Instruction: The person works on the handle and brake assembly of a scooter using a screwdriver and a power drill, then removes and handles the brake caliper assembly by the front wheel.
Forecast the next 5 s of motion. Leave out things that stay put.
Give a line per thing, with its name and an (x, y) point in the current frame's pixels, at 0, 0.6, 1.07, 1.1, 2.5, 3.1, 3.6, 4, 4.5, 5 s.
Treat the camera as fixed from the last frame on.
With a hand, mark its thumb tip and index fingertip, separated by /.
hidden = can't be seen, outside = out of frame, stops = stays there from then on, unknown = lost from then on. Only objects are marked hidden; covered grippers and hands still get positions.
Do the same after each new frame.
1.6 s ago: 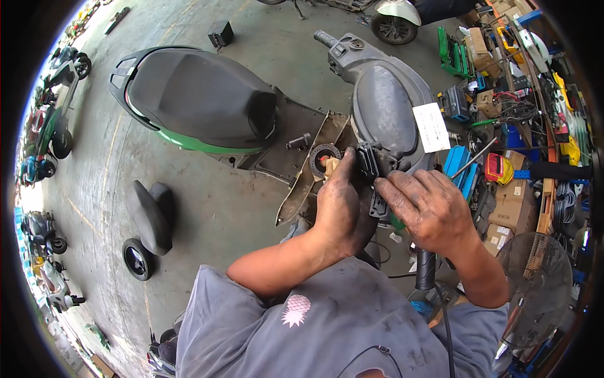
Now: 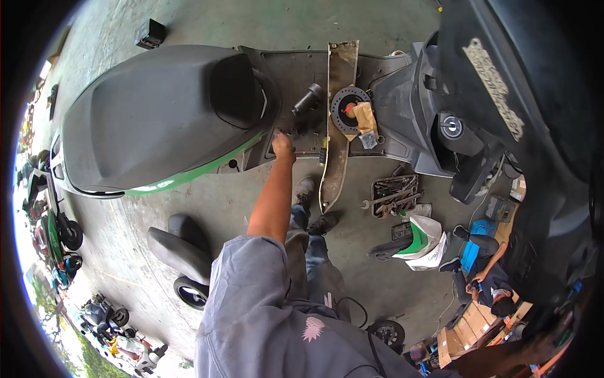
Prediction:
black brake reservoir cap: (286, 140) (387, 344) (387, 344) (387, 344) hidden hidden hidden hidden hidden hidden
scooter handlebar with gray cowl: (524, 104) (524, 104) (524, 104) (524, 104) (394, 61) (386, 59) (415, 62) (415, 63) (417, 61) (416, 52)
black brake lever: (573, 246) (573, 246) (573, 246) (573, 246) (481, 280) (459, 280) (474, 284) (488, 282) (466, 279) (479, 281)
left hand: (278, 130)/(282, 131) (291, 206)/(284, 189) (374, 344)/(399, 316) (372, 337)/(393, 310) unknown

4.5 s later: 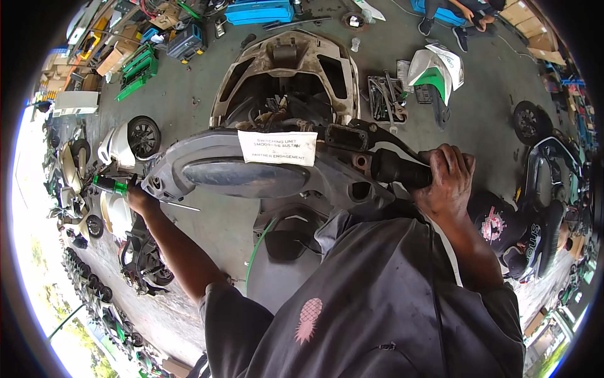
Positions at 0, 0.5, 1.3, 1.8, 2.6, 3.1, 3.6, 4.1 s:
green-handled screwdriver: (122, 188) (120, 186) (119, 180) stops
black brake lever: (406, 147) (413, 133) (404, 146) (410, 138) (401, 151) (404, 137) (402, 147) (403, 134)
left hand: (130, 183)/(135, 172) (130, 182)/(134, 172) (127, 174)/(134, 165) (126, 171)/(131, 164) (124, 171)/(130, 163) (122, 173)/(128, 163) stops
right hand: (415, 178)/(428, 156) (410, 180)/(423, 152) (411, 167)/(422, 149) (402, 177)/(426, 149) (409, 175)/(422, 160) (403, 175)/(420, 138) (408, 172)/(422, 157) (406, 165)/(420, 139)

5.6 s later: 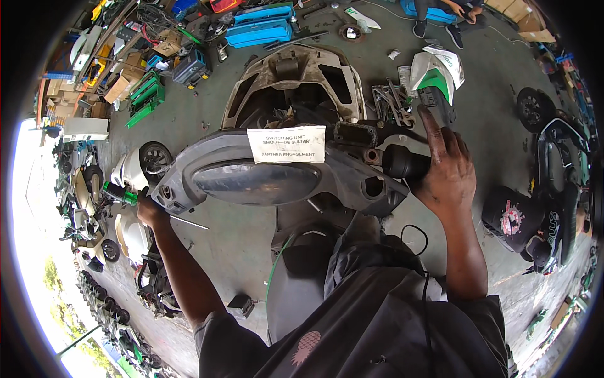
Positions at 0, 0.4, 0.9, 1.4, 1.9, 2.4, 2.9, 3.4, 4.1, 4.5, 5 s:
green-handled screwdriver: (131, 198) (131, 198) (131, 201) (124, 209) (127, 214) stops
scooter handlebar with gray cowl: (273, 174) (273, 174) (274, 185) (266, 204) (265, 204) (266, 205) (268, 200) (268, 197) stops
black brake lever: (412, 132) (413, 128) (413, 143) (415, 130) (414, 143) (413, 123) (414, 144) (411, 122) (415, 145) (415, 144) (414, 125)
left hand: (137, 193)/(145, 186) (137, 193)/(146, 185) (146, 195)/(143, 192) (136, 205)/(137, 198) (138, 210)/(140, 202) (142, 210)/(143, 202) (147, 211)/(141, 204) (148, 207)/(145, 202) (142, 207)/(145, 200) (139, 208)/(143, 203) (147, 205)/(144, 202)
right hand: (420, 162)/(426, 115) (434, 150)/(432, 117) (422, 156)/(432, 142) (411, 158)/(430, 117) (420, 154)/(432, 137) (411, 156)/(428, 107) (416, 165)/(428, 122) (419, 144)/(429, 114) (427, 161)/(430, 124) (434, 155)/(431, 121) (437, 144)/(430, 112)

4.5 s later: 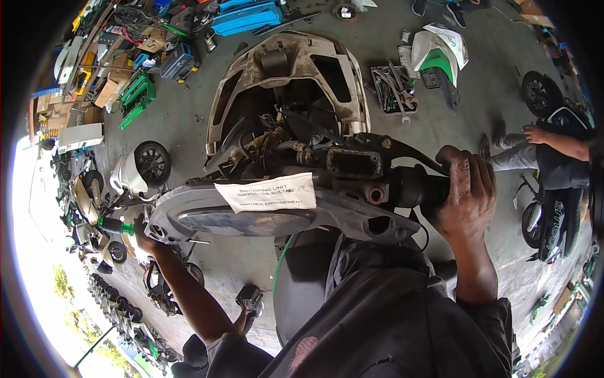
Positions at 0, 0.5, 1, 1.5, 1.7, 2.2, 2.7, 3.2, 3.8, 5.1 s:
green-handled screwdriver: (127, 229) (129, 229) (129, 228) (130, 228) (129, 226) (129, 227) (129, 225) (128, 226) (130, 224) (146, 237)
scooter handlebar with gray cowl: (263, 209) (265, 209) (265, 207) (266, 205) (266, 205) (265, 206) (265, 206) (266, 207) (267, 204) (267, 180)
black brake lever: (424, 160) (424, 138) (425, 137) (424, 157) (424, 159) (427, 138) (424, 158) (432, 135) (424, 157) (400, 116)
left hand: (138, 221)/(143, 214) (146, 219)/(143, 214) (142, 220)/(141, 213) (152, 216)/(145, 212) (150, 217)/(140, 213) (138, 217)/(144, 211) (145, 218)/(143, 212) (147, 215)/(142, 213) (154, 214)/(144, 212) (151, 231)/(156, 228)
right hand: (444, 173)/(444, 135) (449, 161)/(443, 125) (445, 160)/(446, 126) (441, 165)/(445, 146) (447, 166)/(447, 159) (434, 166)/(447, 122) (437, 171)/(448, 161) (438, 177)/(453, 161) (435, 176)/(447, 163) (428, 207)/(430, 118)

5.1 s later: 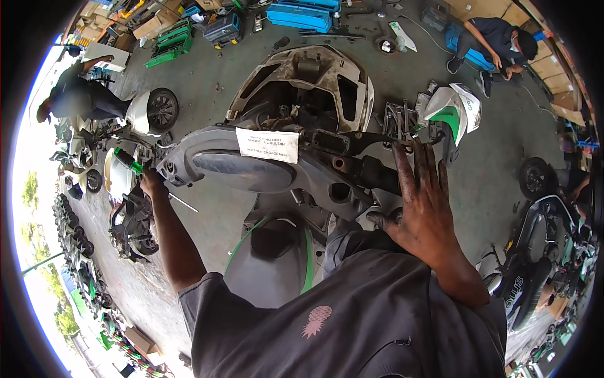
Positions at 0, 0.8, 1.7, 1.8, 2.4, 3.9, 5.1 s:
green-handled screwdriver: (138, 168) (344, 262) (383, 199) (386, 197) (401, 96) (285, 84) (285, 84)
scooter handlebar with gray cowl: (260, 163) (254, 158) (267, 180) (267, 180) (267, 180) hidden hidden
black brake lever: (382, 139) (375, 88) (390, 70) (390, 70) (390, 70) hidden hidden
blue metal toolbox: (302, 14) (302, 14) (302, 14) (302, 14) (303, 6) (280, 64) (280, 64)
cordless impact drill: hidden (282, 49) (282, 49) (282, 49) (282, 49) (280, 53) (260, 79)
left hand: (146, 164)/(150, 164) (356, 262)/(358, 261) (385, 197)/(396, 208) (387, 195)/(399, 207) (403, 88)/(408, 91) (284, 75)/(288, 81) (261, 101)/(266, 101)
right hand: (383, 212)/(402, 146) (380, 123)/(368, 92) (479, 122)/(479, 120) (474, 118)/(474, 117) outside (287, 46)/(282, 51) (255, 80)/(257, 90)

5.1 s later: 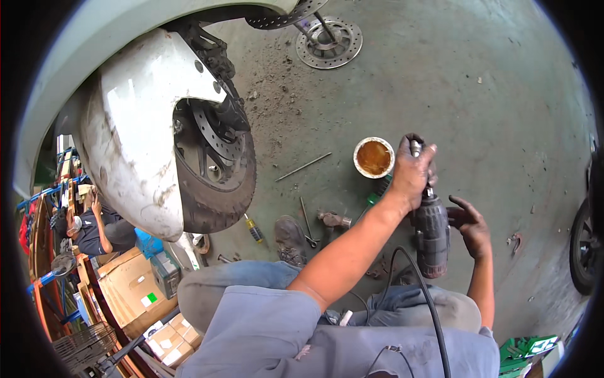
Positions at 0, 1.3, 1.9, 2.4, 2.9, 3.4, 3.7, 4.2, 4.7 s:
cordless impact drill: (429, 230) (361, 117) (340, 98) (300, 67) (290, 69) (294, 64) (296, 60) (284, 37) (279, 37)
left hand: (437, 147)/(424, 143) (289, 95)/(295, 85) (281, 98)/(278, 89) (241, 91)/(248, 78) (225, 89)/(241, 76) (231, 82)/(245, 70) (231, 74)/(243, 61) (210, 42)/(223, 32) (207, 49)/(222, 38)
right hand: (446, 236)/(445, 203) (356, 143)/(349, 137) (340, 133)/(334, 128) (298, 100)/(296, 108) (289, 105)/(281, 103) (288, 101)/(292, 101) (294, 95)/(296, 93) (276, 74)/(277, 72) (273, 75)/(273, 75)

